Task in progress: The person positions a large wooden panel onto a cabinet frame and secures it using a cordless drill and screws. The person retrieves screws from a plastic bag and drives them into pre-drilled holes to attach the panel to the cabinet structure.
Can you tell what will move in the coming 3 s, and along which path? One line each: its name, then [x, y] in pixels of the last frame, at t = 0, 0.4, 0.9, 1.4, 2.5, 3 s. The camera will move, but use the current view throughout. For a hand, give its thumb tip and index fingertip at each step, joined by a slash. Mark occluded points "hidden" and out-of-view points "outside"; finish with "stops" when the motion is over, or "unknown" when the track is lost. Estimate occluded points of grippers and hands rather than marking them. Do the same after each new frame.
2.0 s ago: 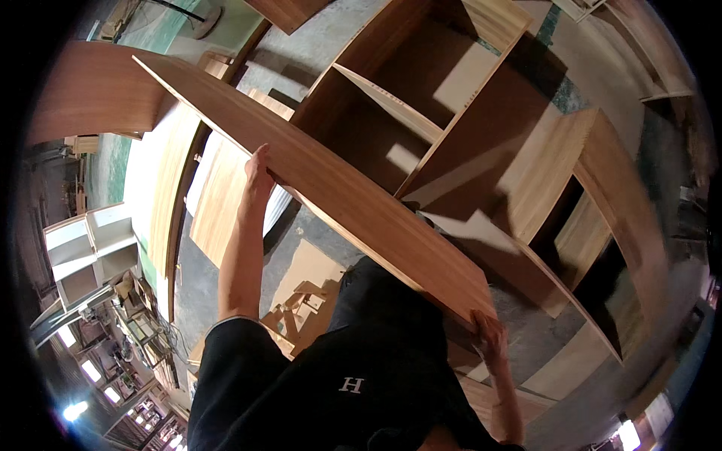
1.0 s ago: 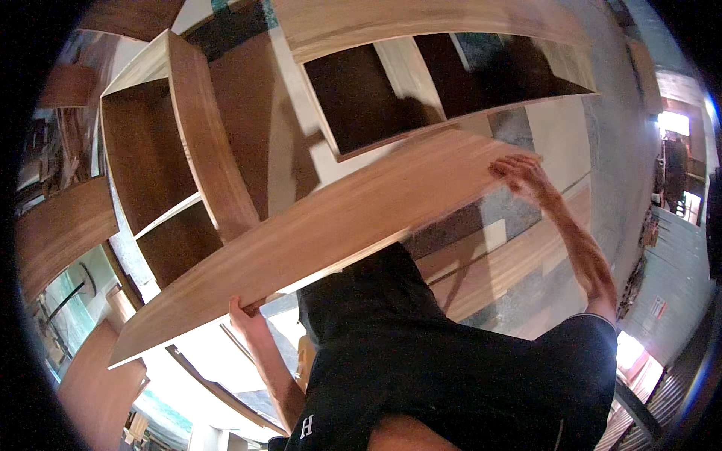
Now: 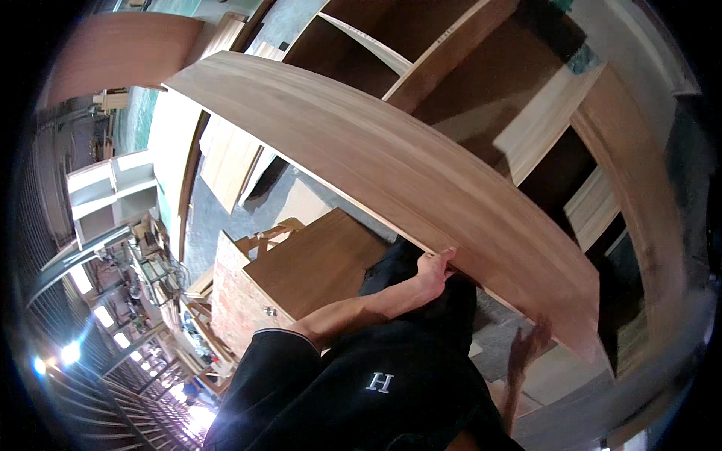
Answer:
long wood-grain panel: [400, 175] [388, 111] [451, 85] [460, 102] [435, 207] [445, 201]
left hand: [454, 250]/[449, 248] [518, 205]/[518, 202] [380, 243]/[379, 239] [383, 230]/[380, 223] [255, 136]/[261, 138] [256, 118]/[258, 115]
right hand: [524, 328]/[542, 314] [564, 256]/[568, 241] [617, 200]/[621, 185] [606, 189]/[617, 168] [493, 300]/[504, 284] [519, 289]/[524, 272]

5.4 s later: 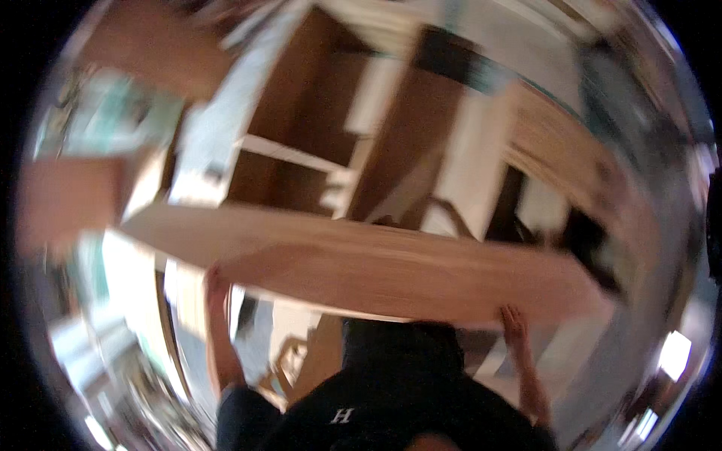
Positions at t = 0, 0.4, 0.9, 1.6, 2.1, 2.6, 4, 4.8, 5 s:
long wood-grain panel: [367, 265] [495, 291] [579, 299] [624, 298] [640, 275] [602, 270] [570, 259] [555, 266] [568, 234]
left hand: [211, 271]/[217, 266] [297, 236]/[298, 235] [429, 259]/[421, 252] [543, 272]/[535, 263] [595, 250]/[590, 248] [565, 290]/[558, 286] [559, 289]/[557, 282] [553, 303]/[545, 304] [554, 312]/[546, 314]
right hand: [505, 317]/[504, 305] [542, 319]/[543, 313] [606, 319]/[608, 316] [640, 319]/[642, 314] [653, 295]/[655, 292] [629, 315]/[631, 313] [613, 300]/[606, 299] [603, 304]/[603, 305] [601, 298]/[599, 299]

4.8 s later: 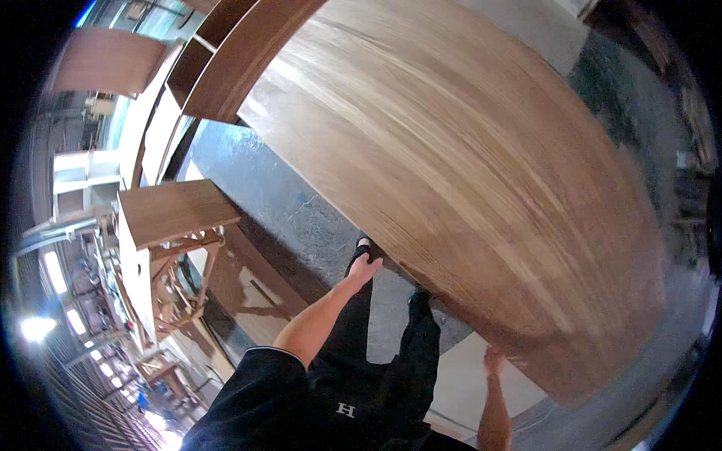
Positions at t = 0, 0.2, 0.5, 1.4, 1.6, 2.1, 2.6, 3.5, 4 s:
long wood-grain panel: [434, 231] [335, 92] [335, 92] [335, 92] [335, 92] [335, 92] [335, 92] [403, 102] [415, 100]
long wood-grain panel: [530, 135] [530, 135] [530, 135] [530, 135] [530, 135] [530, 135] [530, 135] [490, 56] [488, 44]
left hand: [379, 259]/[371, 256] [365, 268]/[361, 267] [307, 245]/[305, 245] [224, 209]/[230, 216] [212, 189]/[216, 192] [204, 61]/[206, 62] outside outside outside
right hand: [489, 346]/[490, 347] [482, 326]/[482, 329] [458, 276]/[459, 282] [327, 88]/[333, 96] [308, 62]/[313, 66] [286, 149]/[287, 159] [283, 149]/[278, 157] [274, 141]/[267, 148] [281, 138]/[273, 148]

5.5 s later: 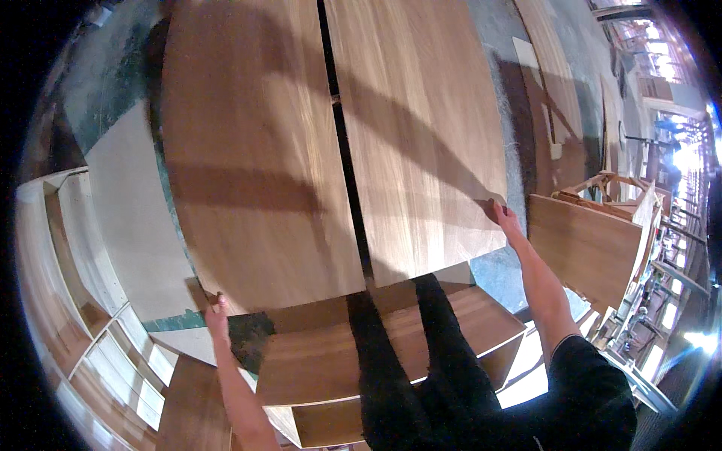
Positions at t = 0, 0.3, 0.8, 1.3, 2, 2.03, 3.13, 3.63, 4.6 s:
long wood-grain panel: [412, 79] [412, 92] [426, 117] [431, 129] [390, 118] [375, 109] [393, 69] [356, 21] outside
long wood-grain panel: [243, 96] [255, 103] [259, 100] [251, 97] [238, 198] stops
left hand: [223, 297]/[211, 293] [228, 292]/[218, 289] [225, 292]/[216, 292] [207, 291]/[207, 293] [299, 293]/[285, 282] [297, 291]/[286, 280] [288, 281]/[302, 291] [339, 286]/[314, 290] [457, 7]/[446, 12]
right hand: [496, 205]/[498, 213] [490, 206]/[495, 212] [485, 214]/[490, 210] [487, 234]/[484, 240] [465, 241]/[465, 242] [463, 240]/[464, 242] [469, 245]/[471, 247] [470, 242]/[468, 238] [574, 137]/[572, 141]

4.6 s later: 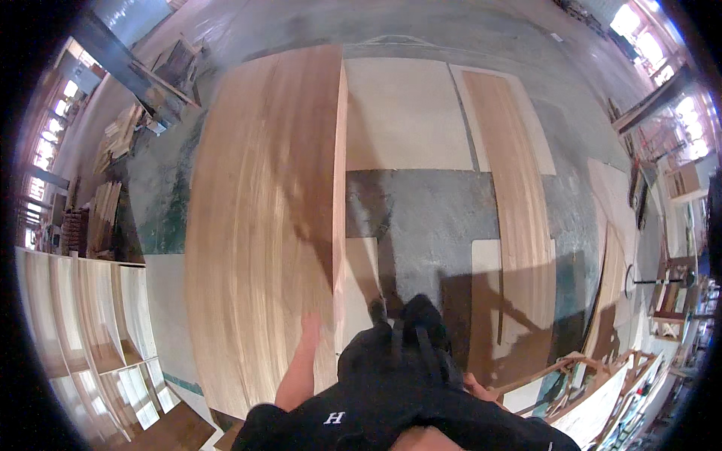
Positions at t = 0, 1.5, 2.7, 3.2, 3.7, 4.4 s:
long wood-grain panel: [299, 214] [299, 214] [316, 126] [318, 135] [324, 134] [332, 129]
long wood-grain panel: [223, 220] [223, 220] [242, 121] [244, 127] [245, 120] [248, 118]
left hand: [317, 309]/[317, 306] [355, 83]/[358, 93] [347, 62]/[351, 64] [357, 58]/[355, 61] [359, 61]/[357, 66] [363, 62]/[360, 65]
right hand: [456, 377]/[454, 379] [291, 52]/[292, 54] [215, 96]/[217, 97] [221, 85]/[223, 86] stops

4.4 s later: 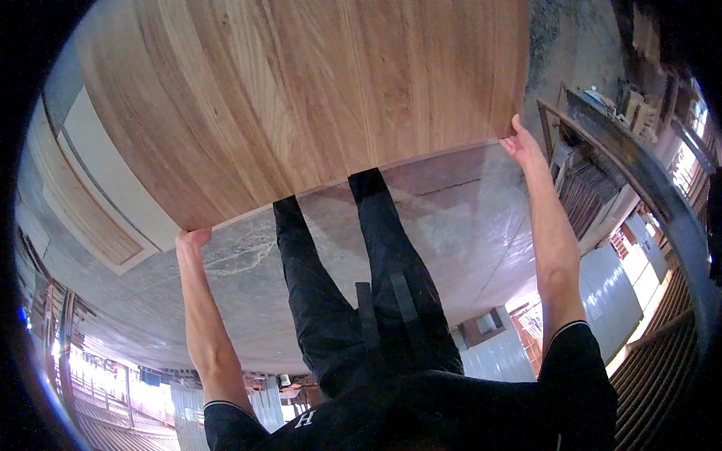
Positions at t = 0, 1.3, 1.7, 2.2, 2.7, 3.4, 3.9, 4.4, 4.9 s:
long wood-grain panel: [203, 56] [196, 62] [196, 56] [192, 66] [174, 27] hidden hidden hidden hidden
long wood-grain panel: [412, 34] [418, 32] [410, 30] outside outside hidden hidden hidden hidden
left hand: [186, 215]/[193, 206] [184, 223]/[195, 213] [181, 216]/[188, 217] [190, 205]/[191, 207] [205, 196]/[204, 202] [176, 274]/[173, 269] [159, 257]/[164, 255] [50, 205]/[52, 201] unknown
right hand: [514, 113]/[505, 122] [518, 117]/[508, 118] [509, 107]/[515, 112] [514, 102]/[517, 111] [488, 99]/[502, 95] [282, 214]/[292, 209] [160, 104]/[168, 96] unknown

